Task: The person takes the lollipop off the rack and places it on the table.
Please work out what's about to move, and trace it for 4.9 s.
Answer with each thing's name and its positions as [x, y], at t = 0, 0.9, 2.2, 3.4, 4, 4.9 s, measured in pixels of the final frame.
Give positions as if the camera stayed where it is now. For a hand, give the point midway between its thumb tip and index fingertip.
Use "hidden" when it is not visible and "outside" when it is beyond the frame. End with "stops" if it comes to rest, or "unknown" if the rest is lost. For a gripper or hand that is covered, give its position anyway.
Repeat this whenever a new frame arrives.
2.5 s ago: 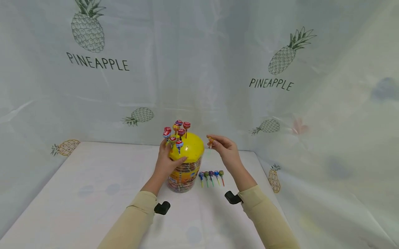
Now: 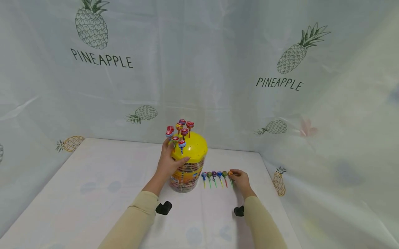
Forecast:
red lollipop with red stick: [190, 125] [190, 125] [190, 125] [190, 126] [203, 127] [230, 153]
right hand: [232, 176] [234, 172] [202, 136] [189, 125] [204, 126] [232, 154]

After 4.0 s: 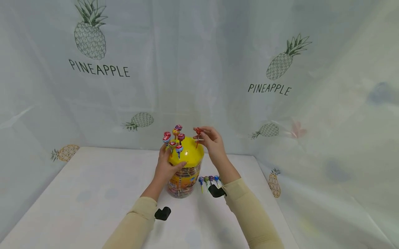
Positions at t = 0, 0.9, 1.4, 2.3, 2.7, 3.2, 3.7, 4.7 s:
red lollipop with red stick: [198, 131] [225, 156] [230, 165] [233, 176] stops
right hand: [200, 131] [227, 156] [232, 165] [235, 178] [234, 179] [234, 179] [234, 179] [227, 161]

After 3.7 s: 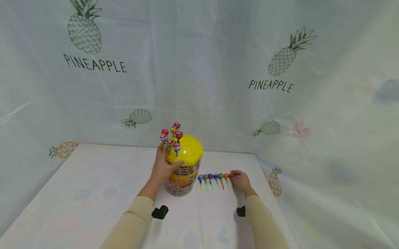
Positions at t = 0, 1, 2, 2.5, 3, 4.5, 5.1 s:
lollipop tub rack with yellow lid: [185, 167] [182, 174] [177, 184] [175, 187] stops
dark red lollipop with yellow stick: [179, 136] [179, 136] [179, 136] [174, 157] [179, 152] [206, 179] [205, 186]
right hand: [234, 178] [227, 159] [184, 156] [175, 157] [181, 150] [205, 181] [205, 188]

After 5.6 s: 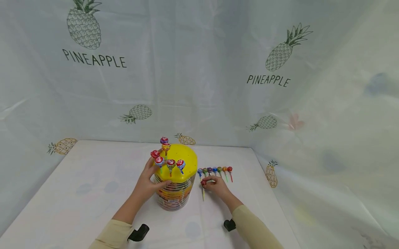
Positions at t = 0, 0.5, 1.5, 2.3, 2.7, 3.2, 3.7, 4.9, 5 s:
blue and pink lollipop: [181, 165] [181, 165] [181, 165] [181, 165] [181, 165] [181, 165] [181, 165] [192, 161] [196, 160]
right hand: [204, 186] [204, 188] [203, 188] [204, 188] [202, 189] [207, 174] [199, 165] [193, 162] [196, 162]

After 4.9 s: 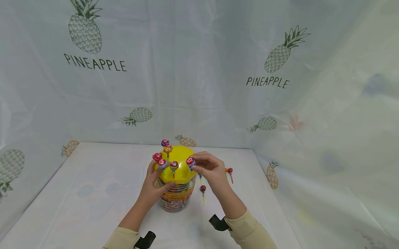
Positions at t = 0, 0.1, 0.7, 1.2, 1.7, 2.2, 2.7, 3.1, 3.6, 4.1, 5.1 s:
blue and pink lollipop: [191, 163] [194, 162] [207, 166] [210, 173] [213, 183] [213, 187] [210, 188] stops
right hand: [192, 164] [195, 164] [209, 168] [212, 175] [215, 184] [214, 189] [210, 189] [209, 190] [209, 191] [212, 189] [195, 172]

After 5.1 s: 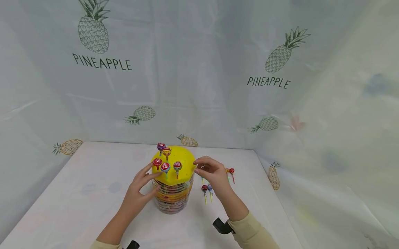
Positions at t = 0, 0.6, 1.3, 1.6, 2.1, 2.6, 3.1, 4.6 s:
green lollipop with red stick: [178, 166] [178, 166] [183, 165] [193, 167] [207, 170] [214, 179] [219, 183] [215, 186]
left hand: [159, 183] [157, 169] [164, 163] [165, 163] [166, 165] [172, 163] stops
right hand: [195, 168] [179, 169] [181, 167] [193, 168] [208, 172] [217, 180] [221, 183] [216, 188]

